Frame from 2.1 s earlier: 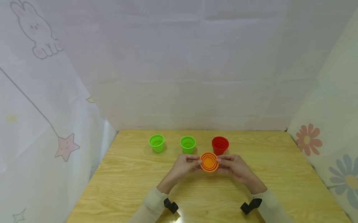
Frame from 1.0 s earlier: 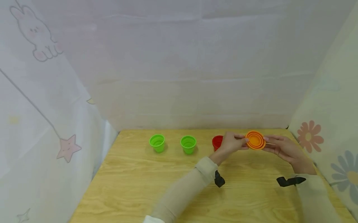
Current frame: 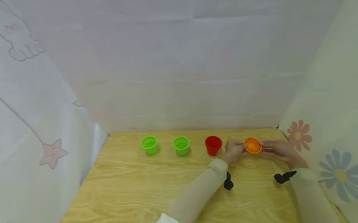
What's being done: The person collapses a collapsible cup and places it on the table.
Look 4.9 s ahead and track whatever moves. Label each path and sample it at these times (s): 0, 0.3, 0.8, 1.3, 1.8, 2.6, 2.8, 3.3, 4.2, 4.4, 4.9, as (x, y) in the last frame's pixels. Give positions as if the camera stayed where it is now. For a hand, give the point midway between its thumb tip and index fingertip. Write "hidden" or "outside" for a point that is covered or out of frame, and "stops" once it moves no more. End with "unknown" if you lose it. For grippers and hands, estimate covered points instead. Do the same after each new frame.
orange collapsible cup: (253, 146) (249, 148) (248, 150) stops
left hand: (241, 145) (239, 148) (237, 149) (235, 150) (235, 156) (212, 157) (207, 152) (204, 145) (206, 145) stops
right hand: (256, 143) (251, 146) (249, 147) (248, 146) (250, 144) (231, 142) (225, 143) (217, 145) (212, 145) stops

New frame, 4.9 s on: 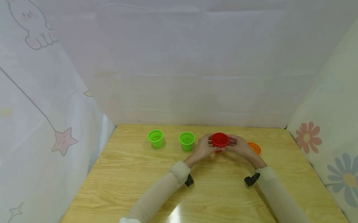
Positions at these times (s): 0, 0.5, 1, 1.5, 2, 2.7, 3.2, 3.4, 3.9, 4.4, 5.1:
red collapsible cup: (220, 142) (218, 144) (210, 154) (205, 163) (202, 166) (202, 168) (202, 167) (201, 166) (202, 167) (202, 168) (199, 165)
left hand: (214, 141) (212, 143) (204, 153) (198, 160) (196, 162) (192, 161) (193, 161) (193, 162) (193, 162) (193, 164) (190, 161)
right hand: (217, 142) (216, 145) (209, 155) (204, 162) (203, 161) (201, 163) (201, 164) (201, 162) (201, 161) (201, 164) (200, 160)

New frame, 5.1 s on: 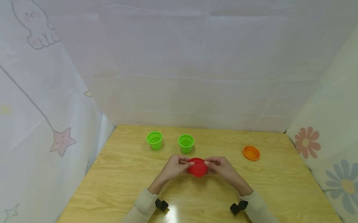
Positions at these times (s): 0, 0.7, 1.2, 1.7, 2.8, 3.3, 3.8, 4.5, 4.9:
red collapsible cup: (198, 167) (200, 166) (203, 166) (200, 168) (201, 169) (199, 174) (199, 165) (202, 169) (201, 176)
left hand: (189, 163) (191, 163) (193, 165) (190, 166) (191, 163) (193, 164) (189, 160) (191, 163) (195, 170)

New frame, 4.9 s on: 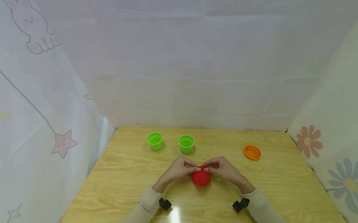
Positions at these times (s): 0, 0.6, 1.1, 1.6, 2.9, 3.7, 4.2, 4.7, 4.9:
red collapsible cup: (201, 176) (201, 171) (200, 166) (201, 174) (202, 171) (201, 171) stops
left hand: (195, 170) (193, 166) (190, 163) (194, 168) (194, 166) (194, 166) (193, 164) stops

